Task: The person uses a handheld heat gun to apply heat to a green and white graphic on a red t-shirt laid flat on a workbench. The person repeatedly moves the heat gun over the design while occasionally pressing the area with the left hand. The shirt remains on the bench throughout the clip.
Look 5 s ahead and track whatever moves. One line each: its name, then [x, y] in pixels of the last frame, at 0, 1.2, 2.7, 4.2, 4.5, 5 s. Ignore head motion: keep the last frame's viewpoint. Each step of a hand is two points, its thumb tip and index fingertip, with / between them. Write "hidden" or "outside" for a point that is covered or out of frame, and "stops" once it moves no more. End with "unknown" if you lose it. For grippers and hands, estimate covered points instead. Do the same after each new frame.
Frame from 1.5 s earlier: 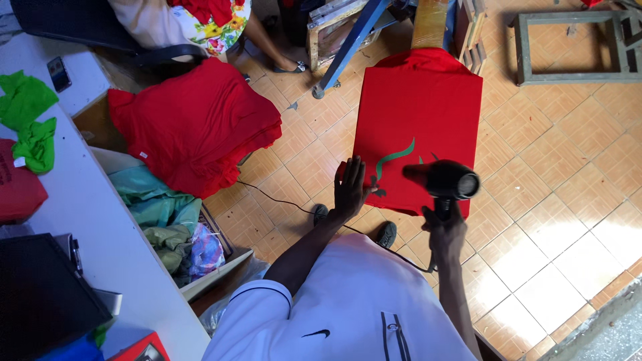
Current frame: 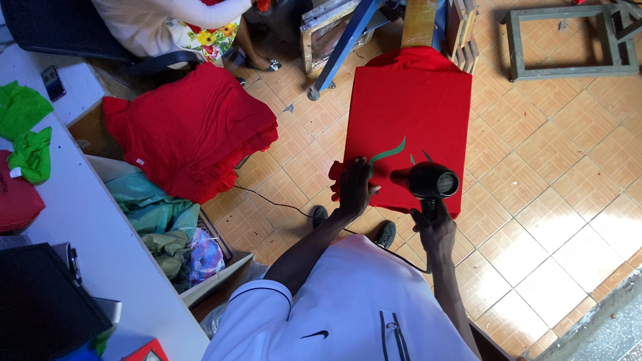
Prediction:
black heat gun: [428, 180] [418, 180] [421, 179] [413, 182] [416, 181] [424, 180]
red t-shirt with green and black print: [409, 135] [410, 136] [403, 133] [392, 133] stops
left hand: [380, 186]/[370, 162] [383, 191]/[373, 164] [372, 181]/[362, 161] [373, 183]/[361, 164] stops
right hand: [413, 209]/[423, 210] [403, 209]/[414, 209] [405, 207]/[416, 208] [399, 209]/[409, 214] [399, 210]/[408, 213] [405, 209]/[417, 210]

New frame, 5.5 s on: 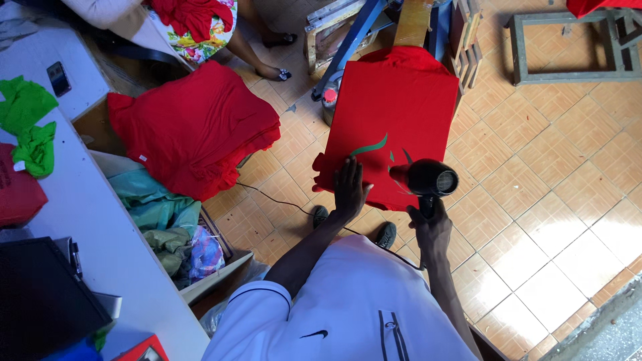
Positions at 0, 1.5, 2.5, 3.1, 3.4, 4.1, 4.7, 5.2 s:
black heat gun: [428, 178] [456, 191] [420, 180] [432, 184] [425, 183] [409, 184] [414, 182] [408, 184]
left hand: [373, 184]/[361, 163] [413, 181]/[405, 150] [376, 183]/[363, 156] [344, 158]/[316, 144] [324, 152]/[315, 159] [312, 151]/[314, 162] [311, 149]/[312, 154] [311, 151]/[303, 153]
right hand: [408, 206]/[418, 207] [428, 214]/[439, 217] [405, 210]/[415, 206] [412, 212]/[423, 209] [408, 212]/[419, 208] [396, 214]/[407, 213] [400, 211]/[410, 210] [394, 214]/[406, 215]

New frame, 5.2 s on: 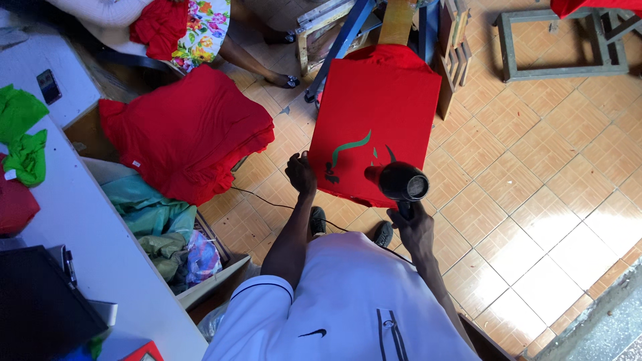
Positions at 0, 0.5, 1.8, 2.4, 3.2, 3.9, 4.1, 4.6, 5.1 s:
black heat gun: [400, 182] [401, 182] [410, 177] stops
left hand: [304, 152]/[297, 155] [302, 152]/[300, 157] [369, 172]/[353, 149] [371, 171]/[355, 150] [353, 163]/[353, 153] [354, 167]/[343, 150] [353, 167]/[342, 150] [348, 165]/[336, 149] [358, 169]/[345, 150]

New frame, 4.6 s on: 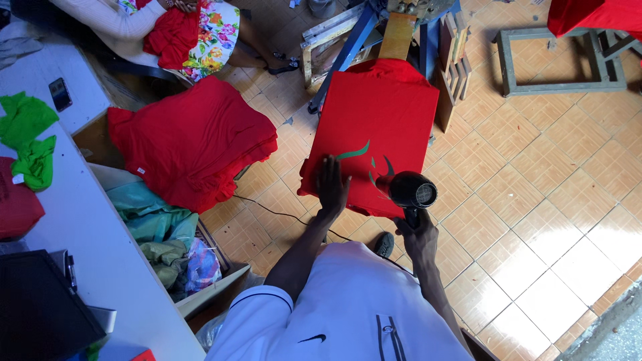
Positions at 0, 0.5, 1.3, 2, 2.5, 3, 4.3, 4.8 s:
black heat gun: [409, 191] [412, 189] [417, 187] [440, 193] [436, 180] [418, 176] [390, 189] [389, 190]
red t-shirt with green and black print: [373, 138] [375, 140] [381, 140] [386, 140] [397, 144] stops
left hand: [351, 174]/[338, 159] [361, 179]/[348, 160] [347, 156]/[327, 141] [396, 180]/[386, 152] [364, 175]/[347, 158] [365, 180]/[355, 165] [337, 167]/[331, 175] [336, 166]/[331, 175]
right hand: [396, 218]/[405, 217] [393, 217]/[404, 214] [398, 215]/[409, 212] [418, 217]/[430, 217] [409, 203]/[417, 206] [397, 202]/[408, 202] [384, 216]/[393, 220] [384, 218]/[393, 223]

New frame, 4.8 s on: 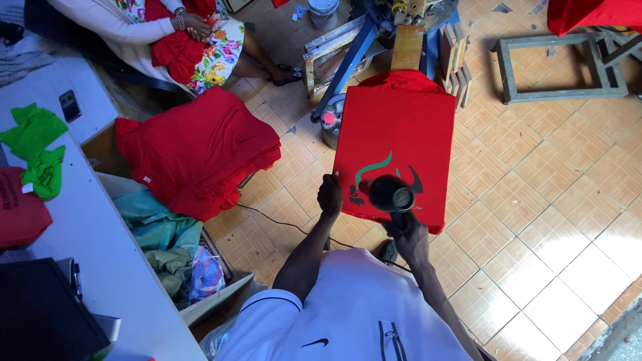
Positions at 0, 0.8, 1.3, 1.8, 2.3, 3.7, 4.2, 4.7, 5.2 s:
black heat gun: [390, 194] [406, 193] [403, 190] [400, 189] [398, 190] [402, 189] [425, 188] [459, 193] [448, 183]
red t-shirt with green and black print: [394, 148] [400, 150] [398, 147] [391, 146] [388, 145] [382, 146] [384, 143] [413, 136] [404, 135]
left hand: [337, 171]/[332, 180] [340, 173]/[336, 181] [337, 172]/[333, 181] [332, 170]/[328, 178] [326, 169]/[324, 177] [333, 170]/[319, 165] [370, 189]/[355, 168] [417, 223]/[417, 190] [380, 181]/[364, 158]
right hand: [385, 221]/[394, 226] [395, 220]/[403, 224] [392, 217]/[401, 220] [391, 216]/[398, 217] [387, 217]/[397, 219] [389, 216]/[398, 219] [405, 213]/[416, 215] [429, 212]/[437, 219] [421, 206]/[431, 210]

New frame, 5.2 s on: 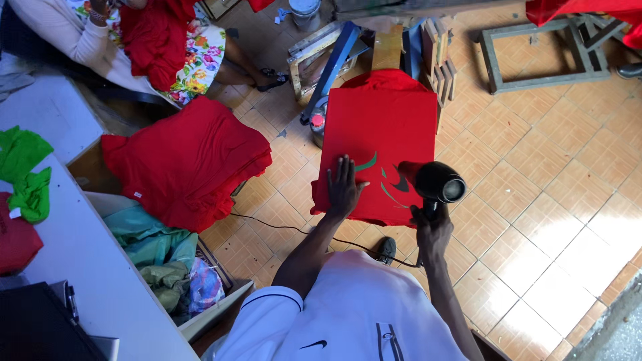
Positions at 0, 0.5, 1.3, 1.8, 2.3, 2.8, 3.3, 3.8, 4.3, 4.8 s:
black heat gun: [436, 182] [413, 175] [421, 187] [503, 226] [482, 220] [489, 194] [467, 188] [521, 211] [514, 205] [478, 204]
red t-shirt with green and black print: [378, 149] [358, 148] [309, 7] stops
red t-shirt with green, white and black print: hidden hidden [601, 98] [601, 98] [543, 135] [508, 136] [531, 121] [528, 138] [526, 139] [494, 132]
left hand: [371, 182]/[353, 160] [360, 179]/[344, 159] [372, 181]/[358, 164] [428, 188]/[418, 165] [436, 196]/[428, 173] [412, 199]/[401, 177] [419, 201]/[404, 175] [409, 193]/[393, 174] [406, 190]/[390, 172] [399, 187]/[386, 167]
right hand: [412, 206]/[422, 209] [397, 201]/[408, 203] [403, 214]/[412, 218] [468, 238]/[478, 247] [458, 238]/[470, 246] [467, 215]/[477, 218] [449, 212]/[461, 212] [493, 232]/[505, 235] [488, 226]/[496, 231] [455, 227]/[466, 231]

